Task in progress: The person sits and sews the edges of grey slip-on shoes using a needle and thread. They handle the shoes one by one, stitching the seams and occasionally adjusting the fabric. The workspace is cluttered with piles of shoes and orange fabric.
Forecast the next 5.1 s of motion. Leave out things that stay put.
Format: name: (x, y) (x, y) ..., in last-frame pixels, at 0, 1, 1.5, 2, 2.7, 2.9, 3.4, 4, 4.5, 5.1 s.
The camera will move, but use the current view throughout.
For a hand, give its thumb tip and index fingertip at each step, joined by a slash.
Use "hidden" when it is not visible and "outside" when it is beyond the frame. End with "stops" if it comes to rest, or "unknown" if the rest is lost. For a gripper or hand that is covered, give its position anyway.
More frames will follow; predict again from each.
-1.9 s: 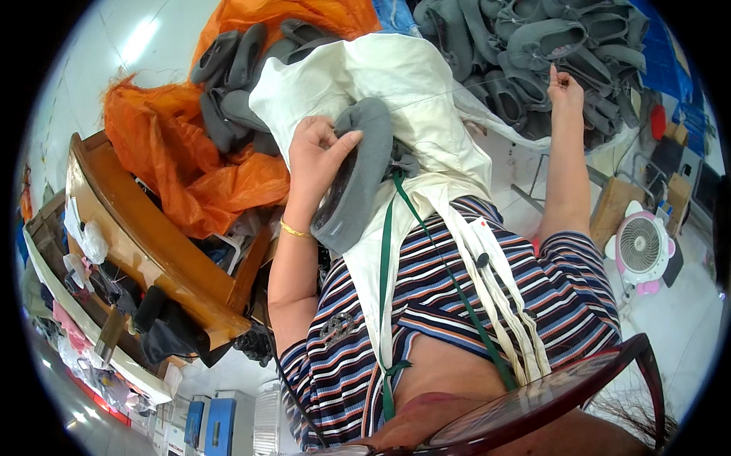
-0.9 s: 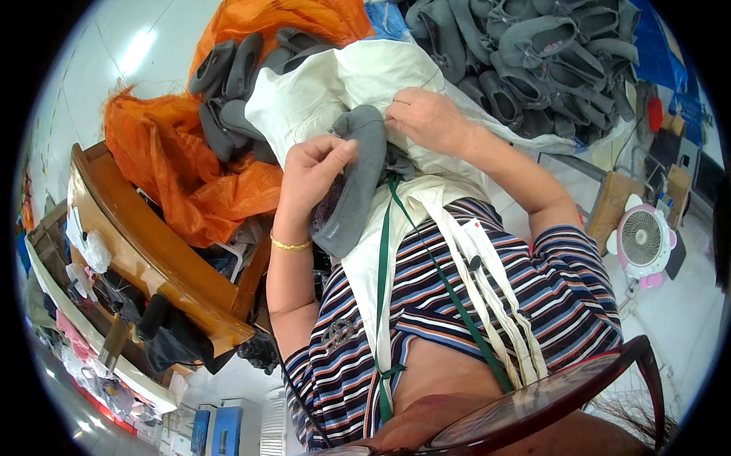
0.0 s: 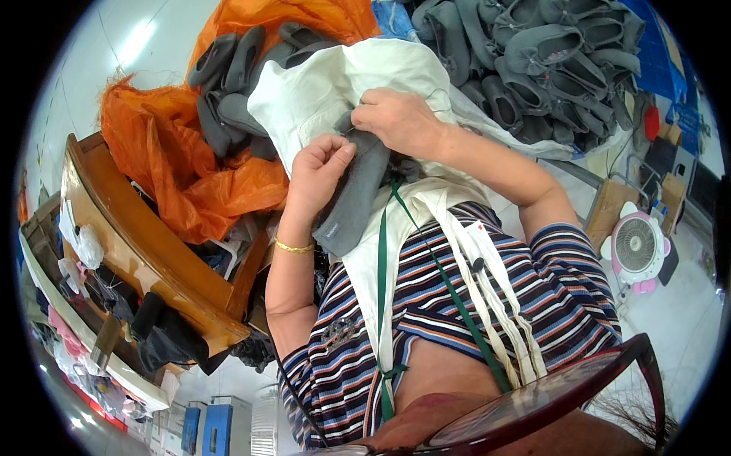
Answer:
grey slip-on shoe: (354, 188) (355, 183) (367, 181) (369, 183) (357, 180) stops
sewing needle with thread: (353, 123) (545, 34) (580, 32) (652, 33) (387, 131) (387, 164) hidden hidden (385, 133) hidden
small scissors on green ribbon: (396, 175) (396, 175) (396, 175) (396, 175) (396, 175) (397, 177) (401, 183) (397, 181) (424, 152) (391, 140)
left hand: (348, 146)/(350, 150) (344, 145)/(347, 148) (355, 136)/(352, 138) (363, 137)/(358, 136) (343, 129)/(341, 132) stops
right hand: (364, 125)/(363, 124) (568, 40)/(563, 40) (602, 39)/(599, 44) unknown

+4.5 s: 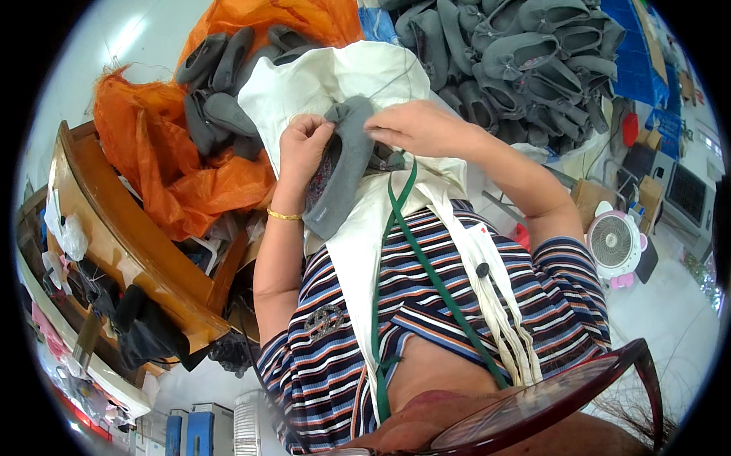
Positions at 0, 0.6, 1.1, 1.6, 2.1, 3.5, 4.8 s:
grey slip-on shoe: (340, 169) (340, 172) (337, 170) (338, 165) (339, 163) (328, 147) hidden
sewing needle with thread: (367, 129) hidden hidden (370, 108) (497, 50) (362, 112) (442, 70)
small scissors on green ribbon: (402, 148) (371, 137) (374, 166) (376, 164) (377, 162) hidden hidden
left hand: (328, 125)/(327, 128) (329, 126)/(328, 129) (325, 127)/(326, 131) (342, 133)/(343, 134) (339, 140)/(335, 144) (338, 156)/(339, 142) (329, 140)/(328, 132)
right hand: (375, 140)/(378, 133) (351, 131)/(361, 118) (358, 159)/(365, 141) (376, 133)/(382, 124) (505, 48)/(506, 54) (351, 117)/(362, 118) (450, 65)/(440, 72)

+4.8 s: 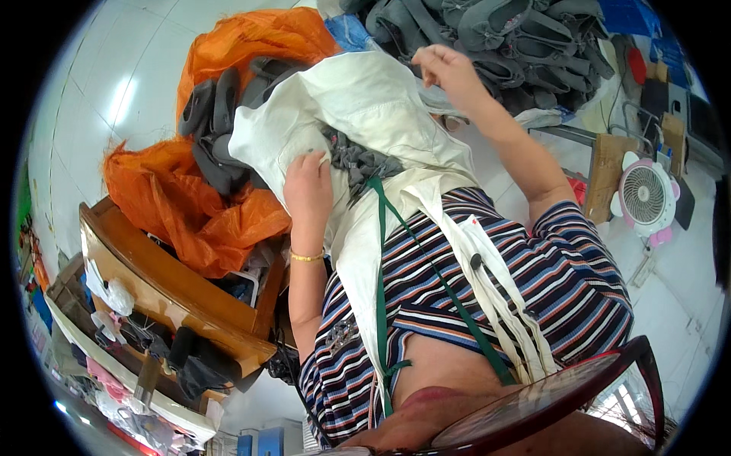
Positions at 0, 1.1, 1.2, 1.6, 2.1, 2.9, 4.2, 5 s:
grey fabric bow with bead: hidden (322, 157) (320, 158) (318, 163) (336, 181) (343, 190) (349, 198) (350, 197)
sewing needle with thread: (415, 62) (322, 134) (319, 133) (330, 149) (334, 173) (339, 180) (346, 188) (346, 190)
left hand: (326, 162)/(323, 154) (320, 171)/(320, 165) (326, 168)/(324, 158) (318, 173)/(315, 161) (329, 188)/(324, 174) (337, 195)/(333, 181) (347, 203)/(342, 194) (351, 202)/(345, 193)
right hand: (420, 54)/(414, 64) (326, 150)/(328, 151) (327, 153)/(328, 152) (338, 155)/(329, 150) (353, 170)/(345, 170) (354, 176)/(344, 178) (360, 185)/(351, 190) (348, 192)/(332, 179)

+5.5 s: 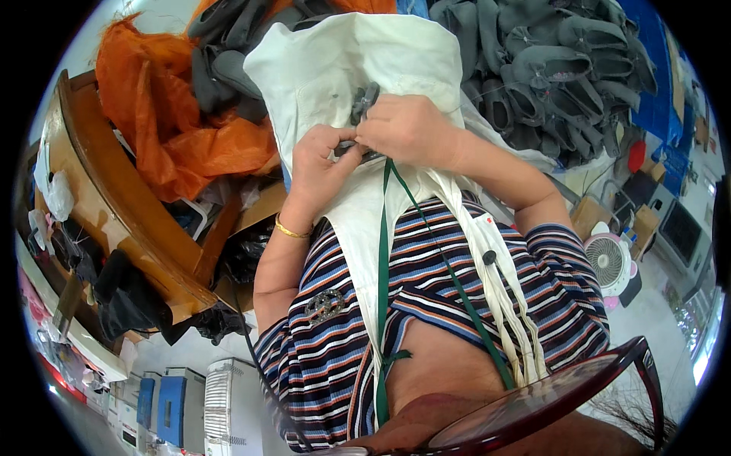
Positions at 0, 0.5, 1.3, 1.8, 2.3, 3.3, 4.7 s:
grey slip-on shoe: hidden hidden (280, 26) (280, 26) (296, 29) (343, 132) (349, 121)
grey fabric bow with bead: (348, 147) (327, 120) (375, 107) (450, 45) (426, 40) (378, 68) hidden
sewing needle with thread: (407, 102) (459, 51) (389, 99) (457, 53) (432, 50) hidden (372, 136)
left hand: (359, 149)/(357, 138) (327, 125)/(323, 118) (367, 115)/(369, 106) (288, 61)/(292, 61) (310, 39)/(307, 39) (309, 154)/(292, 137) (356, 122)/(360, 114)
right hand: (369, 146)/(367, 136) (482, 45)/(477, 57) (398, 108)/(394, 96) (460, 54)/(459, 54) (436, 51)/(441, 48) (392, 84)/(388, 82) (374, 148)/(376, 140)

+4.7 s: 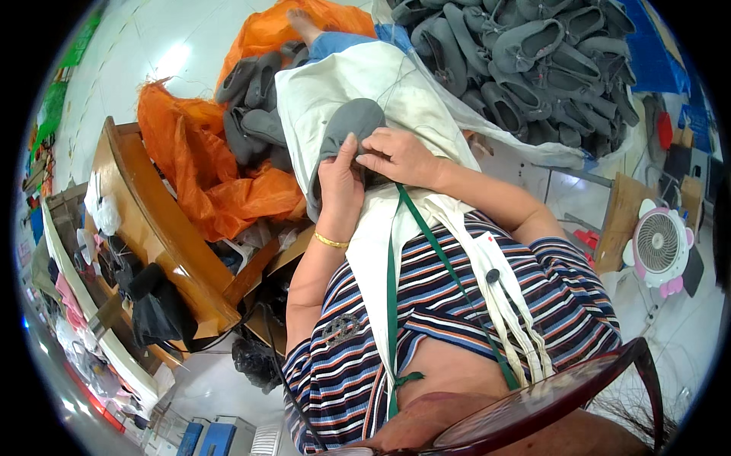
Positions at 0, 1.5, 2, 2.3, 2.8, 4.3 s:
grey slip-on shoe: (343, 142) (351, 147) (351, 147) (350, 146) (346, 148) (364, 124)
sewing needle with thread: (361, 148) (374, 145) (372, 144) (370, 144) (371, 141) (556, 88)
left hand: (346, 140)/(351, 134) (357, 140)/(359, 136) (355, 139)/(359, 138) (354, 139)/(358, 140) (366, 145)/(367, 137) (360, 125)/(359, 131)
right hand: (364, 159)/(367, 153) (383, 147)/(380, 146) (378, 149)/(379, 145) (376, 149)/(378, 145) (374, 142)/(374, 136) (568, 76)/(567, 79)

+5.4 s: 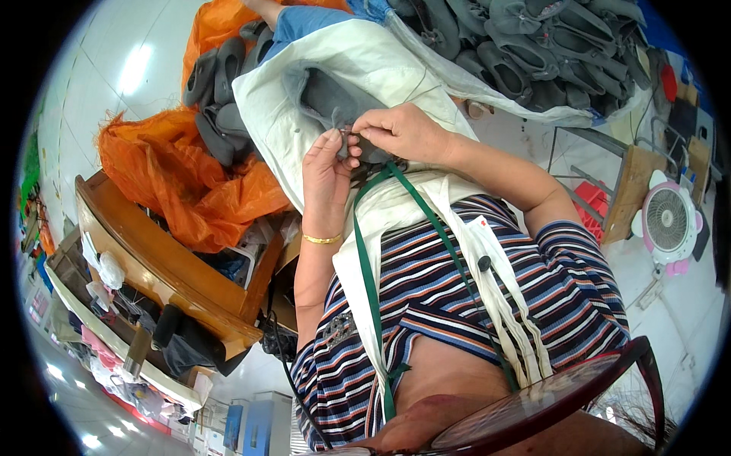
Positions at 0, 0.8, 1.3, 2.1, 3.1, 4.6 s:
grey fabric bow with bead: (343, 130) (350, 128) (361, 128) (360, 122) hidden (354, 167)
sewing needle with thread: (349, 131) (353, 134) (365, 130) hidden hidden (386, 107)
left hand: (333, 134)/(346, 130) (340, 137)/(341, 132) (353, 136)/(352, 132) (362, 135)/(361, 131) (352, 152)/(350, 147) (349, 171)/(342, 167)
right hand: (366, 134)/(359, 131) (369, 136)/(361, 138) (367, 131)/(368, 137) (363, 105)/(354, 104) (346, 149)/(348, 146) (387, 109)/(380, 108)

